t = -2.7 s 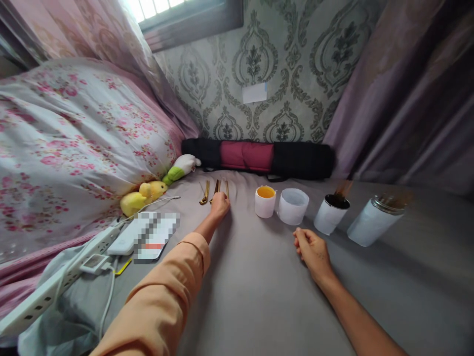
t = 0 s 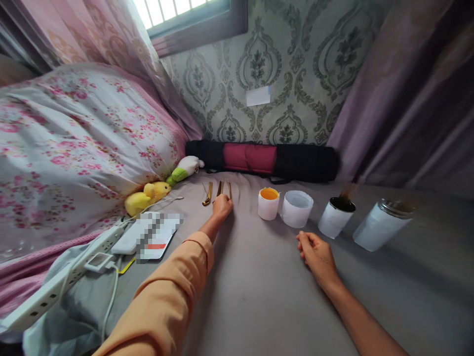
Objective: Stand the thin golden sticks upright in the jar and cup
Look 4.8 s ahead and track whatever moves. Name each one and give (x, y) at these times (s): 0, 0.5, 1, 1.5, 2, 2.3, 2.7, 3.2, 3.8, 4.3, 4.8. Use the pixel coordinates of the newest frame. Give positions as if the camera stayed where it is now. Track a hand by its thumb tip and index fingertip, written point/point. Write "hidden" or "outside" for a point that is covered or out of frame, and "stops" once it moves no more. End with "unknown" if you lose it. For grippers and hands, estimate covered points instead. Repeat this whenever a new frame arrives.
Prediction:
thin golden stick: (230, 191) (230, 192) (232, 190) (234, 194) (238, 199) (240, 201) (245, 205) (249, 199) (269, 199) (290, 202) (308, 220)
left hand: (230, 201)/(230, 201) (229, 200)/(229, 201) (234, 196)/(234, 199) (238, 202)/(242, 203) (246, 210)/(247, 207) (250, 212)/(251, 211) (255, 216)/(256, 215) (260, 223)/(263, 218) (270, 235)/(277, 229) (268, 237)/(276, 230) (268, 239)/(278, 232)
right hand: (300, 232)/(296, 239) (299, 232)/(296, 239) (300, 232)/(296, 239) (300, 232)/(297, 240) (300, 233)/(295, 238) (300, 233)/(296, 239) (299, 233)/(296, 239) (299, 234)/(296, 240) (300, 233)/(296, 239) (300, 234)/(293, 235) (295, 236)/(290, 232)

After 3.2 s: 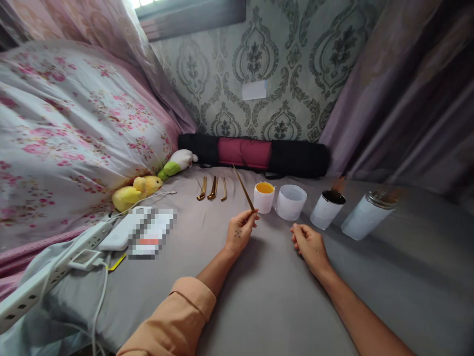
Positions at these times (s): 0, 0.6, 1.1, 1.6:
thin golden stick: (246, 192) (265, 192) (286, 195) (303, 211)
left hand: (257, 215)/(259, 211) (267, 226)/(274, 221) (264, 229)/(272, 222) (265, 230)/(273, 224)

